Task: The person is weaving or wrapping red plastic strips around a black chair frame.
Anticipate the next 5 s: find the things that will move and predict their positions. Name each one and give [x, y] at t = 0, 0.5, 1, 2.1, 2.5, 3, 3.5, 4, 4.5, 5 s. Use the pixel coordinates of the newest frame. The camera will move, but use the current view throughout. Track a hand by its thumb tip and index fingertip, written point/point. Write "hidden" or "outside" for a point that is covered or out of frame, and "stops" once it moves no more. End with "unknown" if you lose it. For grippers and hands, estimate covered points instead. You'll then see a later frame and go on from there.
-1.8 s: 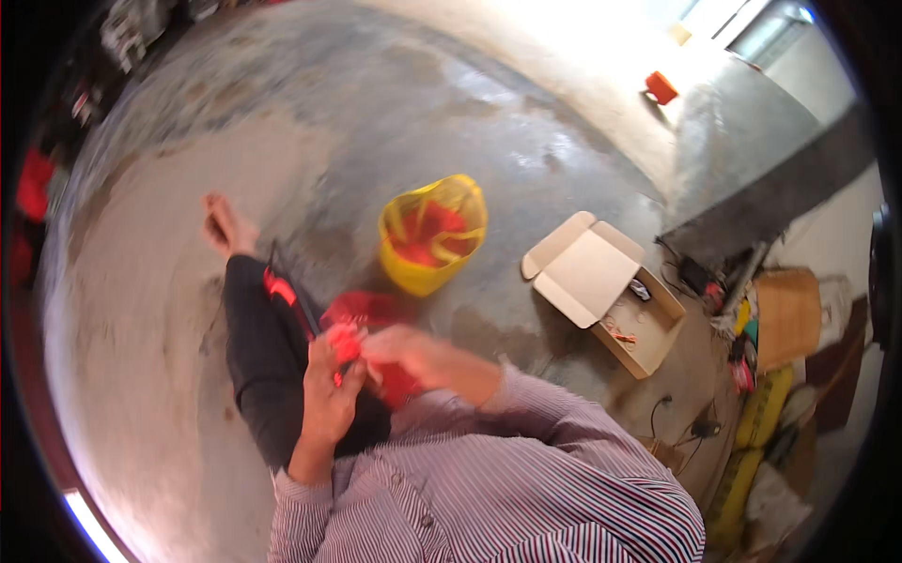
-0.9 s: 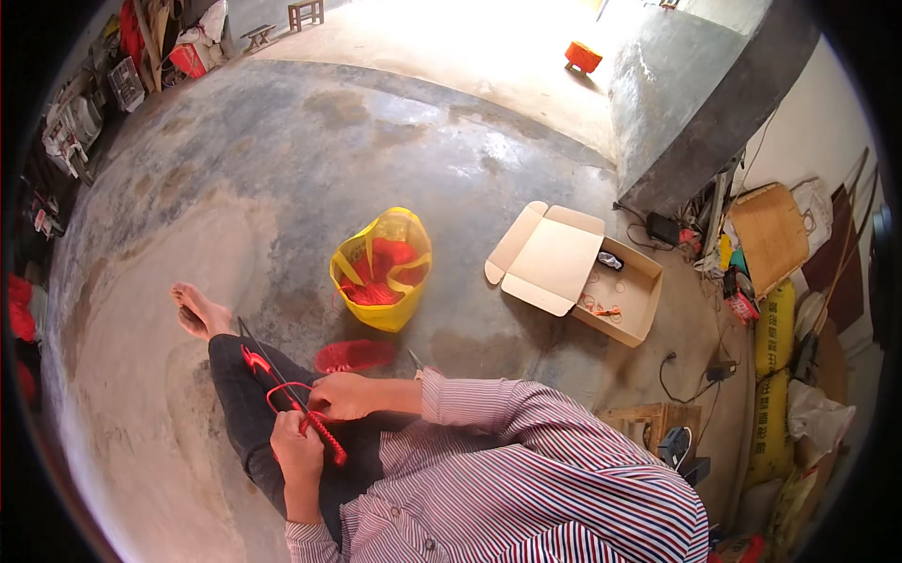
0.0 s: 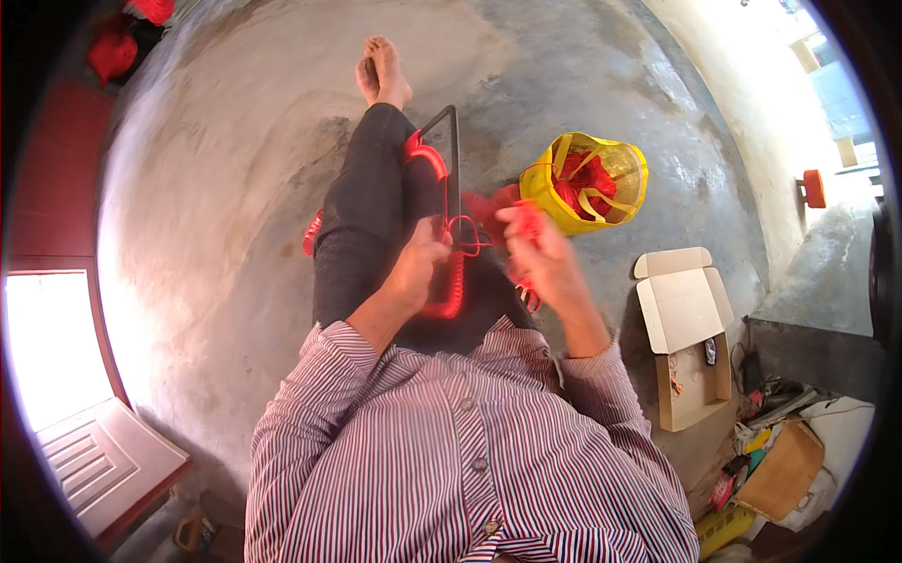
bundle of red plastic cord: [527, 242] [517, 292] [494, 251] [493, 240] [568, 264] [573, 264] [443, 240] [403, 243] [662, 249] [509, 251]
left hand: [445, 253]/[453, 221] [447, 249]/[454, 222] [428, 224]/[422, 234] [441, 223]/[435, 212] [445, 238]/[446, 220] [446, 242]/[445, 221] [416, 209]/[432, 198] [425, 249]/[434, 237] [446, 243]/[454, 223] [441, 248]/[449, 226]
right hand: [511, 234]/[508, 217] [498, 308]/[498, 292] [492, 258]/[482, 240] [489, 233]/[483, 236] [557, 256]/[559, 265] [566, 245]/[558, 252] [515, 219]/[493, 245] [464, 242]/[462, 232] [679, 235]/[679, 237] [496, 238]/[492, 223]

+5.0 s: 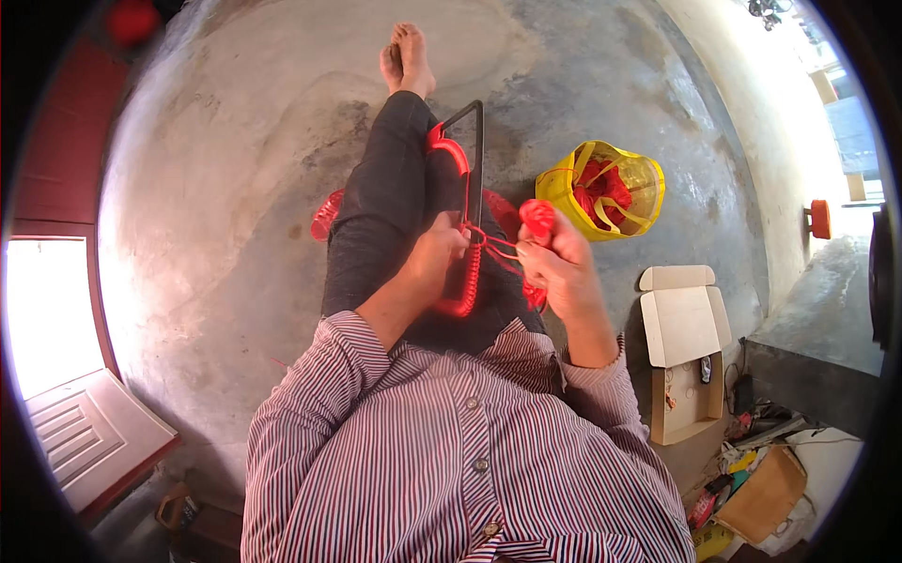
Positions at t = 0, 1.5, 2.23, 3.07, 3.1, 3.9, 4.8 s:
bundle of red plastic cord: [536, 253] [695, 226] [533, 287] [585, 220] [600, 237] [531, 261] [624, 227]
left hand: [461, 242]/[471, 221] [464, 205]/[467, 204] [520, 276]/[528, 260] [465, 230]/[467, 211] [469, 234]/[474, 216] [442, 214]/[440, 211] [449, 218]/[449, 233]
right hand: [525, 239]/[521, 224] [724, 217]/[710, 207] [527, 277]/[503, 285] [620, 210]/[608, 206] [663, 209]/[648, 207] [535, 262]/[532, 251] [475, 242]/[481, 223]

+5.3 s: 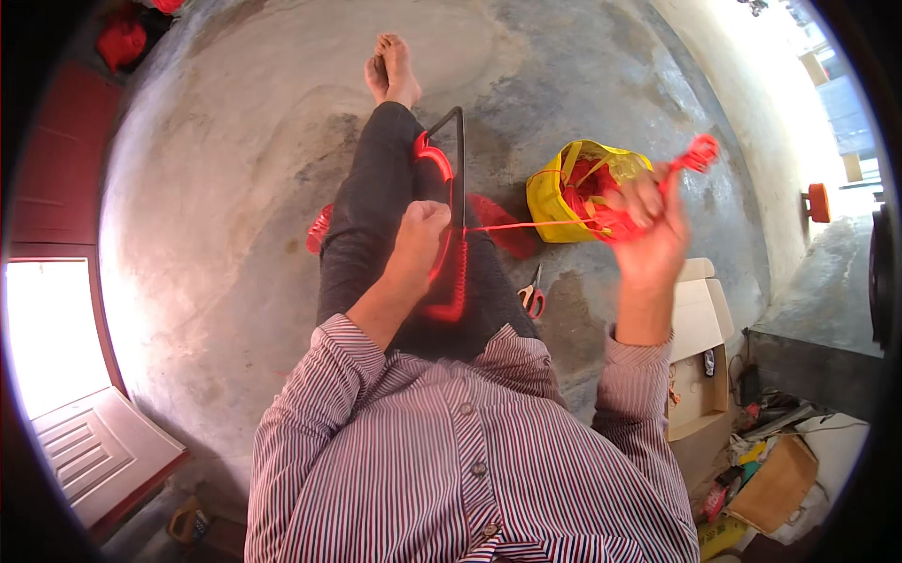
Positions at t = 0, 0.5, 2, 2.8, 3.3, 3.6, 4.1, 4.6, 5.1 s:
bundle of red plastic cord: [651, 200] [609, 268] [515, 257] [610, 328] [445, 256] [553, 227] [515, 251] [572, 275] [468, 256]
left hand: [452, 212]/[453, 211] [480, 253]/[477, 228] [447, 266]/[456, 242] [459, 253]/[460, 215] [435, 242]/[427, 253] [467, 219]/[472, 240] [442, 233]/[439, 222] [458, 238]/[459, 239] [456, 240]/[465, 236]
right hand: [678, 175]/[662, 173] [623, 244]/[607, 258] [514, 235]/[511, 227] [632, 332]/[615, 296] [469, 264]/[470, 245] [564, 222]/[557, 195] [511, 236]/[495, 229] [561, 264]/[557, 262] [450, 270]/[466, 280]

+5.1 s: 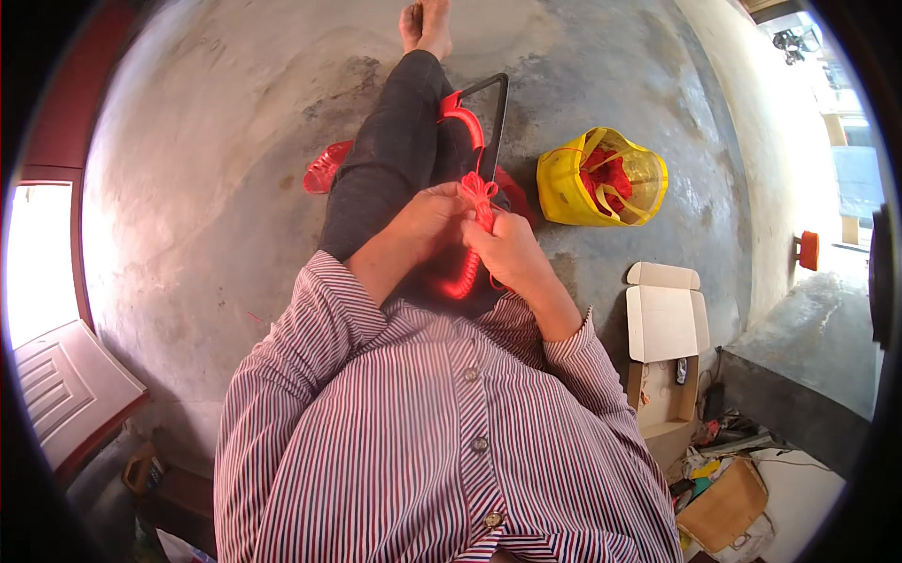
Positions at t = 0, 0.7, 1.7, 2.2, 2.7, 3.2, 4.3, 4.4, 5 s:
bundle of red plastic cord: [482, 214] [517, 222] [487, 249] [480, 254] [509, 254] [435, 221] [514, 227] [508, 219] [512, 212]
left hand: [471, 196]/[481, 193] [474, 187]/[470, 197] [465, 197]/[459, 197] [456, 299]/[461, 286] [470, 256]/[477, 228] [423, 194]/[432, 188] [473, 218]/[476, 204] [470, 219]/[476, 204] [464, 220]/[464, 213]
right hand: [462, 224]/[474, 238] [505, 212]/[498, 231] [476, 254]/[480, 268] [468, 266]/[482, 267] [508, 252]/[490, 268] [512, 196]/[504, 202] [503, 214]/[498, 210] [492, 212]/[493, 206] [491, 213]/[502, 200]

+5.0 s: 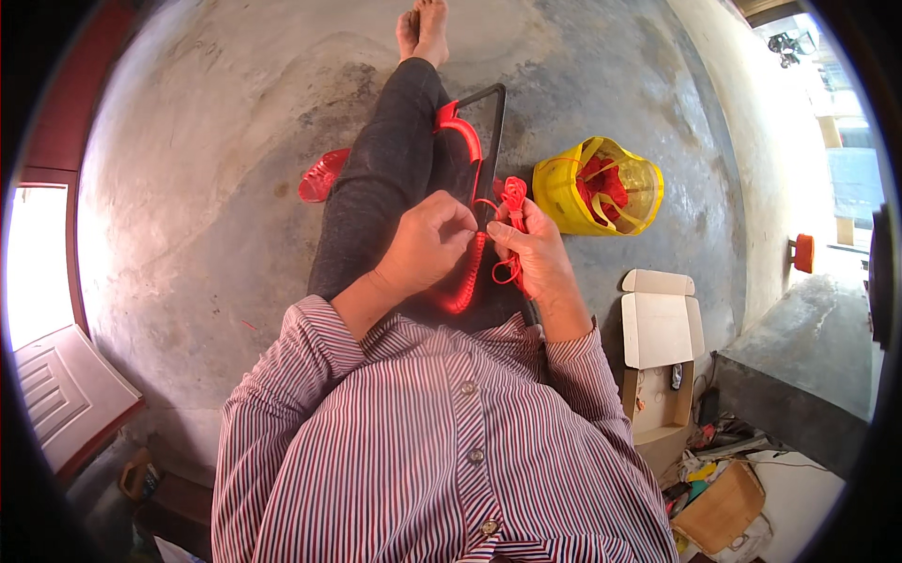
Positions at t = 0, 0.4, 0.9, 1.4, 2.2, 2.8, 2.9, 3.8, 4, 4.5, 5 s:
bundle of red plastic cord: [513, 225] [510, 227] [511, 229] [518, 229] [552, 254] [556, 246] [512, 244] [751, 310] [711, 302] [489, 216] [475, 224]
left hand: [464, 232]/[465, 225] [459, 229]/[459, 224] [466, 233]/[467, 226] [463, 227]/[463, 213] [469, 230]/[474, 216] [472, 206]/[468, 203] [449, 200]/[439, 203] [469, 198]/[467, 193] [474, 214]/[475, 200] [473, 200]/[490, 197] [452, 224]/[455, 214]
right hand: [492, 226]/[502, 212] [490, 224]/[499, 212] [490, 227]/[496, 211] [496, 226]/[504, 211] [537, 252]/[537, 235] [554, 256]/[549, 229] [516, 249]/[512, 229] [772, 295]/[758, 307] [721, 292]/[709, 299] [533, 241]/[489, 260] [475, 241]/[475, 231]

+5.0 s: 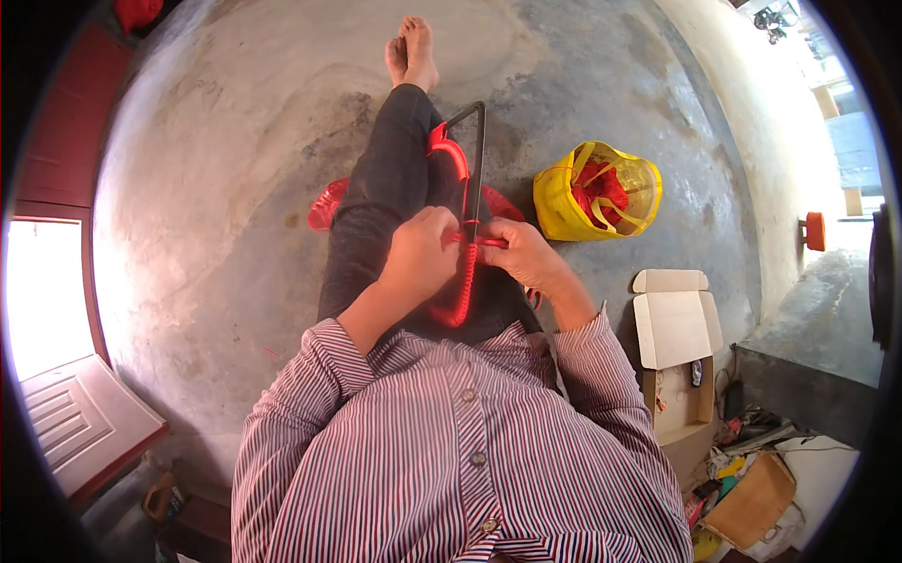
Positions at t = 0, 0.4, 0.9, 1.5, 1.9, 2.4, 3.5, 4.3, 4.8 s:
bundle of red plastic cord: [472, 241] [665, 256] [751, 435] [462, 239] [576, 184] [691, 287] [530, 217] [521, 244] [774, 274]
left hand: [450, 242]/[451, 233] [463, 241]/[473, 227] [459, 232]/[461, 207] [442, 236]/[429, 246] [468, 196]/[468, 212] [473, 231]/[470, 220] [442, 228]/[446, 207] [461, 234]/[470, 225] [490, 242]/[490, 223]
right hand: [473, 257]/[474, 247] [692, 226]/[680, 211] [820, 445]/[827, 392] [467, 255]/[464, 235] [613, 173]/[594, 164] [704, 263]/[697, 253] [555, 210]/[548, 201] [513, 232]/[517, 228] [809, 255]/[793, 228]

